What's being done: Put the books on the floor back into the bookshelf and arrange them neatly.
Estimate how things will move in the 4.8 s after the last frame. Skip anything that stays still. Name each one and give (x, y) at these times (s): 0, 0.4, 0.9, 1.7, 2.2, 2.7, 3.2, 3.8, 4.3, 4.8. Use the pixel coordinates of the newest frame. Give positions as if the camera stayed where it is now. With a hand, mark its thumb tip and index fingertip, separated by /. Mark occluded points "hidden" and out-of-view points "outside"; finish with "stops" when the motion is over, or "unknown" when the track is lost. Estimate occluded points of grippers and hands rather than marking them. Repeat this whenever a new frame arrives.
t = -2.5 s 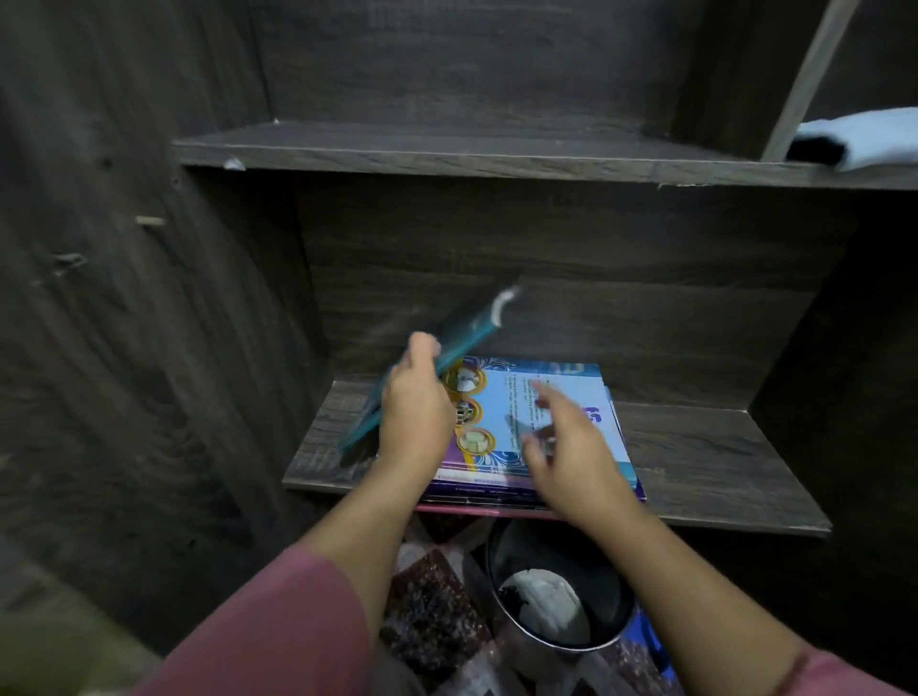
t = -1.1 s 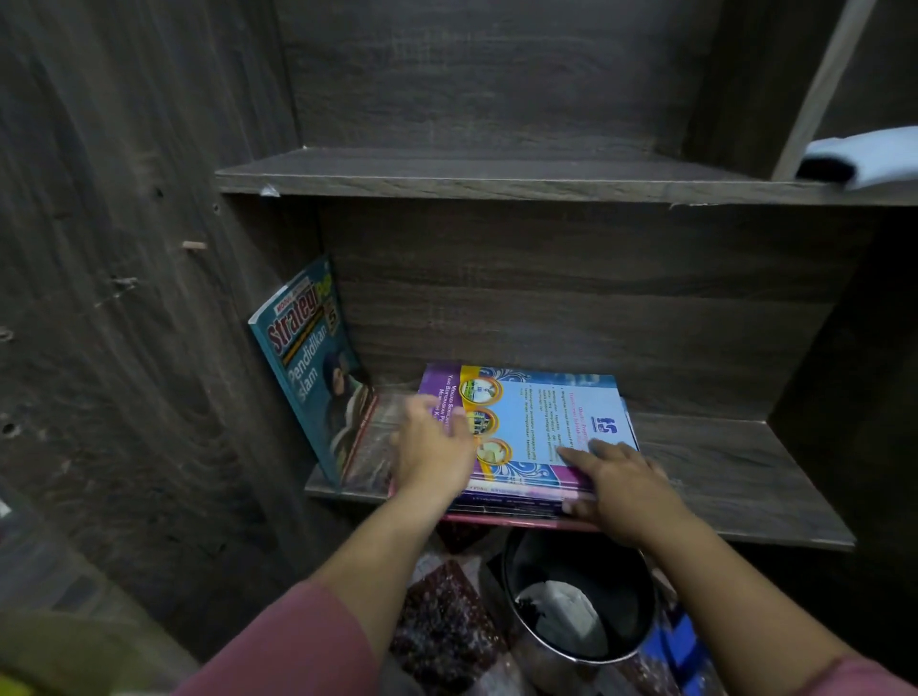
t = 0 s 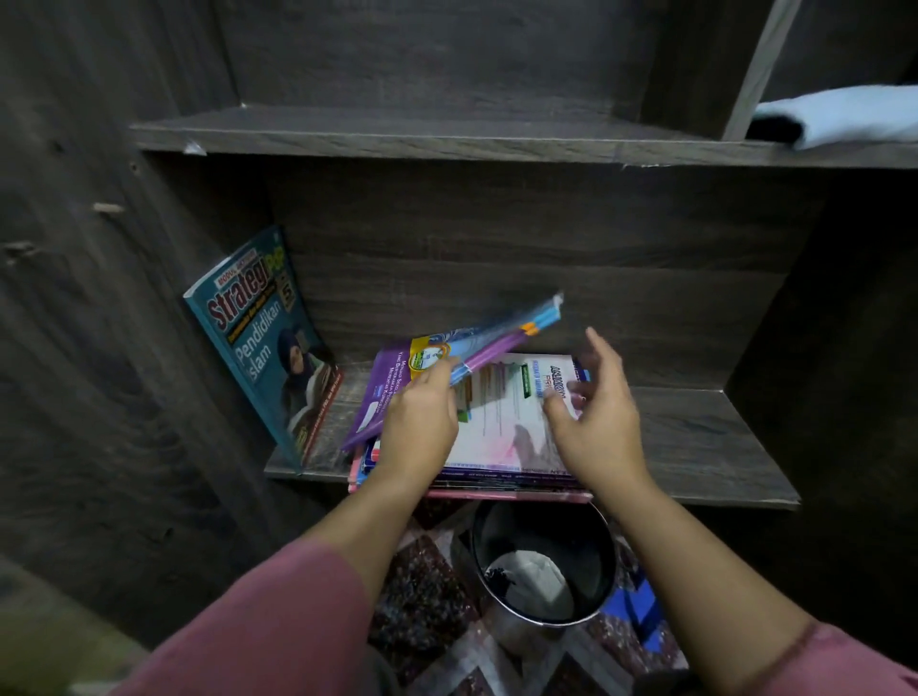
purple and light blue workbooks: (459, 359) (356, 305) (278, 307) (234, 277) (195, 291) stops
pink and white Anjakan Prima book: (505, 419) (505, 419) (505, 419) (505, 419) (479, 403) (461, 373) (358, 331) (297, 345) (267, 314) (277, 348)
dark blue Pengajian Am book: hidden (582, 424) (582, 424) (582, 424) (582, 424) (582, 424) (582, 424) (582, 424) (582, 424) (488, 425)
left hand: (443, 387)/(448, 359) (334, 365)/(318, 359) (262, 325)/(245, 324) (335, 368)/(259, 294) (504, 469)/(501, 415) (453, 382)/(449, 374) (339, 362)/(294, 329) (283, 329)/(249, 294) (339, 400)/(291, 330) (466, 480)/(466, 439)
right hand: (549, 390)/(581, 330) (470, 475)/(462, 430) (463, 483)/(456, 427) (496, 482)/(489, 421) (545, 459)/(522, 429) (545, 398)/(578, 339) (482, 489)/(484, 443) (480, 491)/(480, 434) (489, 499)/(486, 441) (554, 494)/(535, 426)

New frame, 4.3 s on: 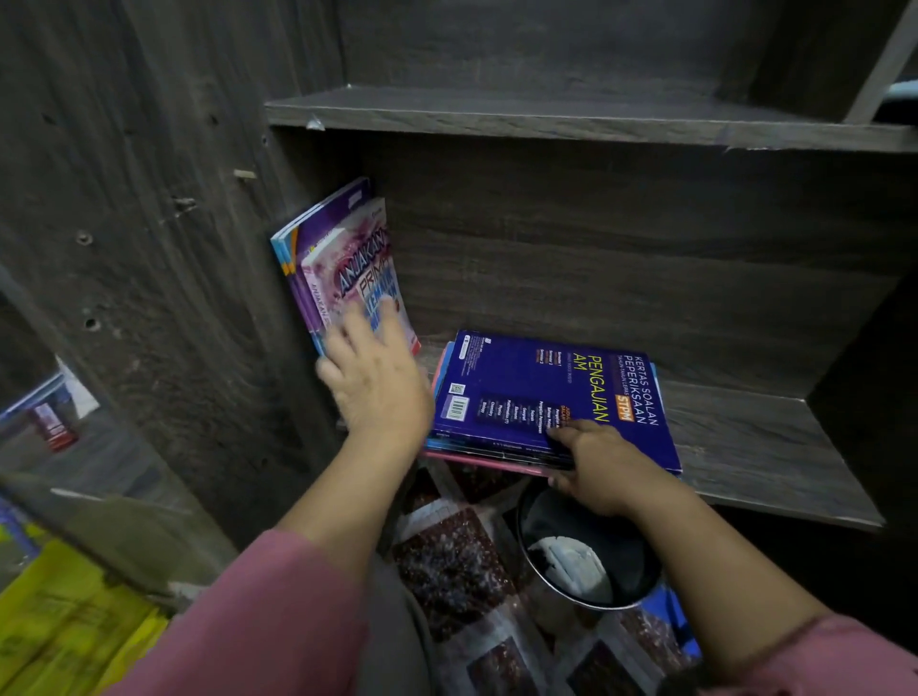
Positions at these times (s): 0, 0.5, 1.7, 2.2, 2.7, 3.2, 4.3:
pink and white Anjakan Prima book: (359, 280) (332, 303) stops
dark blue Pengajian Am book: (552, 399) (550, 396) (551, 382) (522, 358) (387, 293) (374, 275) (338, 240)
left hand: (415, 365)/(380, 296) (525, 454)/(527, 416) (504, 423)/(542, 380) (502, 370)/(514, 328) (375, 305)/(328, 231) (395, 307)/(355, 241) (521, 450)/(536, 420)
right hand: (546, 474)/(547, 421) (611, 479)/(596, 412) (638, 430)/(618, 389) (578, 387)/(599, 308) (544, 469)/(540, 415) (560, 473)/(555, 425) (619, 482)/(608, 423)

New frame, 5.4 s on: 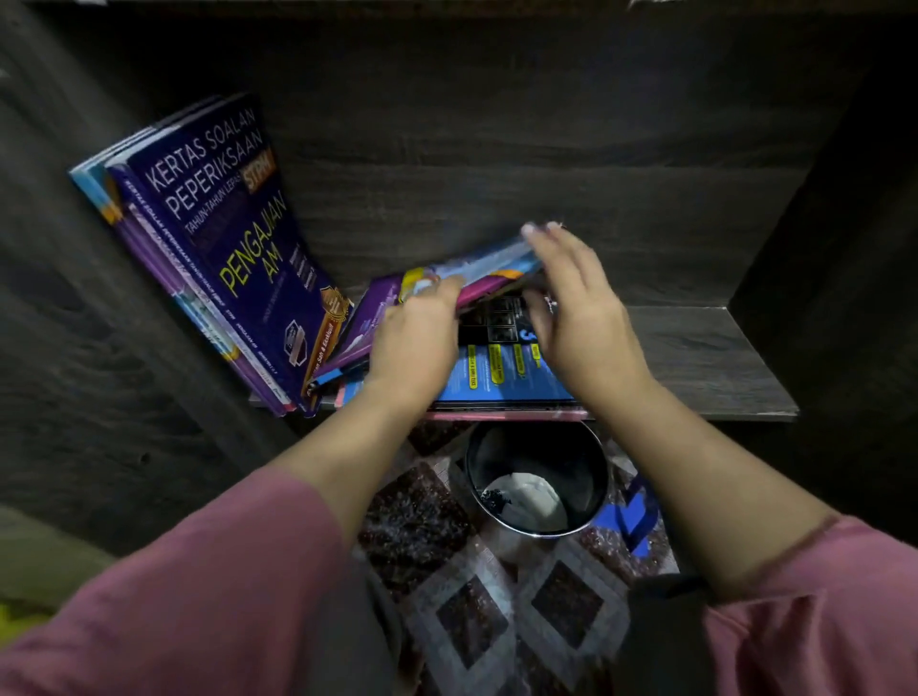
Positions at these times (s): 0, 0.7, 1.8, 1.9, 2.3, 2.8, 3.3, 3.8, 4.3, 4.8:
black Modul SPM and purple-blue book bundle: (452, 290) (309, 229) (258, 235) (258, 228) (210, 187) (85, 153) stops
black and blue Science book: (495, 366) (495, 366) (495, 366) (495, 366) (495, 366) (463, 340) (455, 337) (429, 299) (313, 210) (247, 239)
left hand: (444, 311)/(458, 270) (280, 236)/(180, 122) (225, 211)/(175, 160) (233, 223)/(153, 161) (302, 252)/(235, 170) (461, 394)/(457, 352) (470, 403)/(473, 358) (436, 304)/(439, 292) (303, 276)/(224, 209) (243, 266)/(152, 166)
right hand: (535, 295)/(531, 229) (479, 412)/(470, 384) (498, 434)/(485, 404) (500, 433)/(486, 400) (550, 430)/(524, 368) (560, 407)/(527, 351) (546, 396)/(535, 350) (537, 338)/(553, 282) (508, 430)/(500, 394) (518, 427)/(499, 373)

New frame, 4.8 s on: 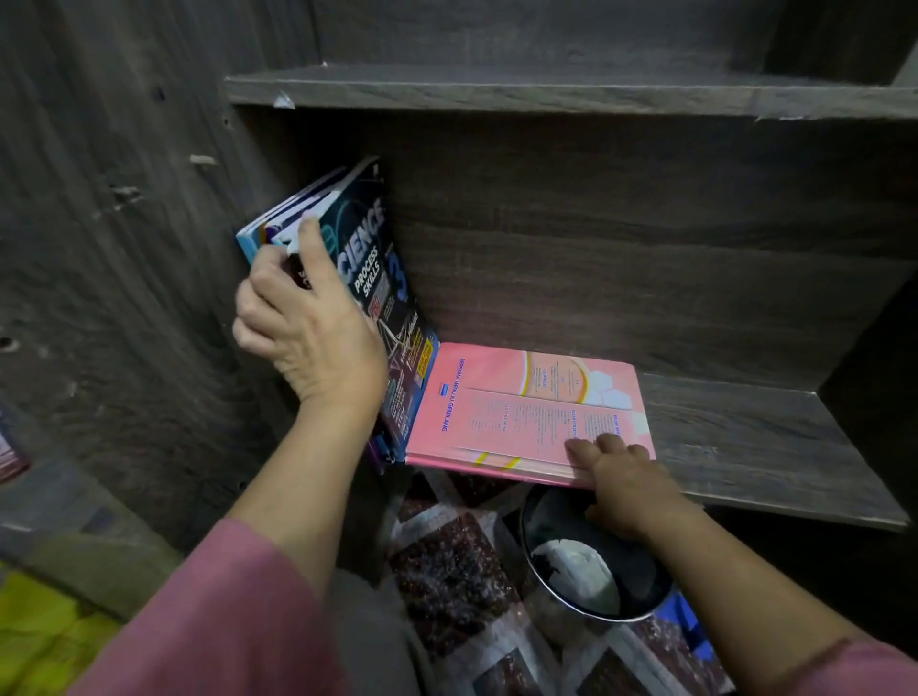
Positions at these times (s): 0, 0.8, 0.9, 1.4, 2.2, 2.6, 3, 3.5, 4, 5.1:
black and blue Science book: (376, 301) (316, 201) stops
pink Science books: (528, 412) (534, 390) (536, 384) (526, 291) (386, 302) (389, 298) (404, 285) (428, 308) (430, 312) (133, 568)
left hand: (353, 317)/(302, 232) (545, 432)/(549, 378) (538, 420)/(546, 369) (473, 350)/(450, 305) (375, 327)/(313, 235) (367, 303)/(318, 241) (371, 294)/(333, 260) (379, 277)/(357, 216) (397, 232)/(413, 166) (190, 348)/(197, 285)
right hand: (588, 498)/(570, 438) (628, 415)/(619, 385) (641, 405)/(643, 358) (580, 430)/(593, 372) (468, 446)/(457, 393) (448, 445)/(433, 389) (452, 436)/(436, 376) (471, 445)/(458, 386) (482, 445)/(467, 393) (268, 315)/(247, 220)

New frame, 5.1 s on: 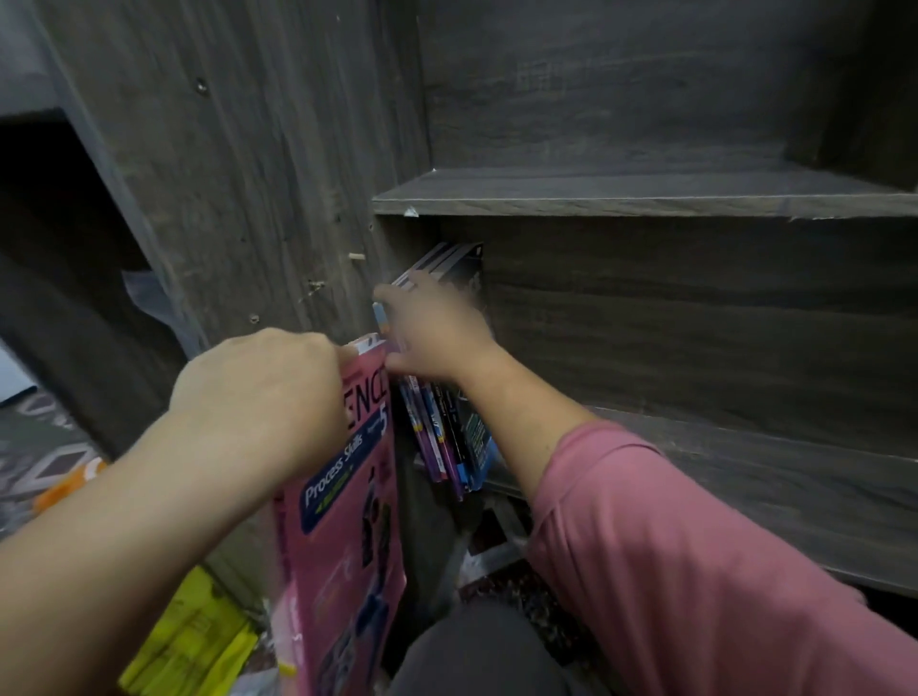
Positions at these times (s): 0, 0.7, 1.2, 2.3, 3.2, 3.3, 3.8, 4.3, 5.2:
teal Pendidikan Islam book: hidden (412, 373) hidden hidden hidden (398, 345) (406, 436) (457, 493) (503, 369)
purple and light blue workbooks: (417, 423) (434, 414) (437, 397) (446, 360) (432, 353) stops
pink and white Anjakan Prima book: (433, 428) (447, 421) (449, 404) (454, 362) (437, 365) (437, 365) (437, 365) hidden hidden
dark blue Pengajian Am book: hidden hidden (458, 405) (463, 361) (447, 370) stops
black Modul SPM and purple-blue book bundle: (448, 431) (463, 428) (467, 404) (477, 354) (457, 369) stops
black and blue Science book: (470, 428) (481, 439) (484, 393) (497, 335) (504, 335) (501, 285) stops
pink Science books: (347, 517) (368, 466) (371, 466) (418, 376) (406, 300) (391, 296) stops
left hand: (354, 389)/(356, 346) (354, 338)/(352, 299) (361, 349)/(367, 300) (424, 295)/(429, 266) (428, 370)/(403, 348) (417, 378)/(394, 365) (374, 373)/(358, 349) (484, 351)/(446, 343) (468, 344)/(441, 287)
right hand: (387, 362)/(377, 293) (412, 338)/(413, 298) (403, 336)/(405, 297) (455, 383)/(486, 277) (475, 416)/(475, 341) (476, 425)/(465, 352) (500, 443)/(467, 387) (542, 439)/(513, 411) (544, 450)/(522, 431)

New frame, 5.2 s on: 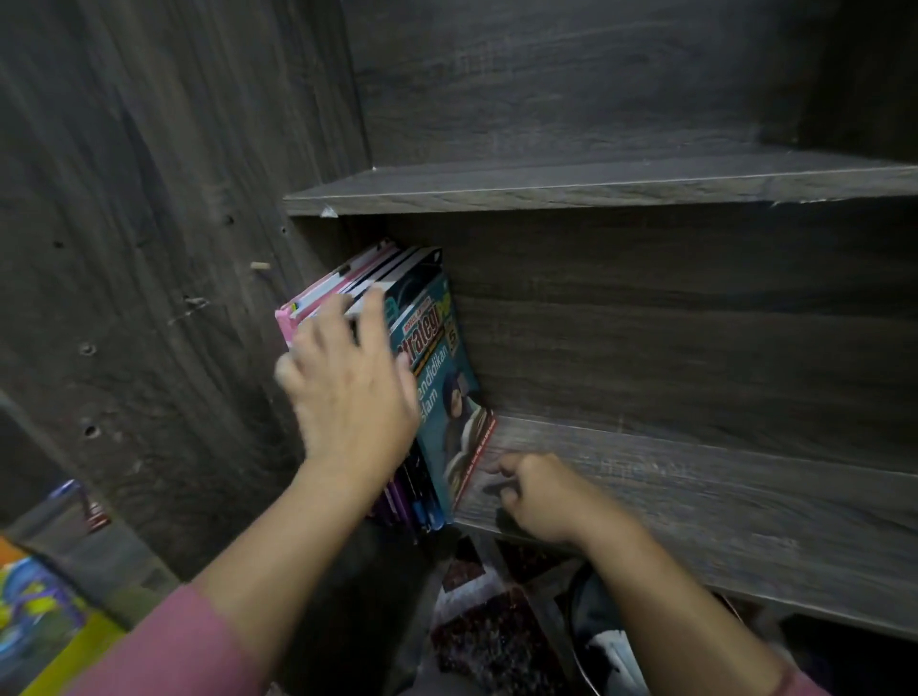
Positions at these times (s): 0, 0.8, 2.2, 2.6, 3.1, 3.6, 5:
purple and light blue workbooks: (334, 384) (334, 384) (334, 384) (334, 384) (334, 384) hidden (291, 488)
pink and white Anjakan Prima book: hidden hidden (304, 542) (424, 514) (464, 387) (427, 403) (427, 403)
left hand: (405, 366)/(366, 300) (377, 420)/(318, 334) (285, 396)/(309, 343) (393, 370)/(425, 319) (408, 345)/(419, 295) (377, 392)/(349, 321) (274, 376)/(278, 307)
right hand: (505, 486)/(480, 463) (483, 489)/(459, 467) (489, 501)/(467, 477) (488, 491)/(480, 482) (522, 450)/(527, 436) (443, 505)/(444, 436) (341, 372)/(329, 260)

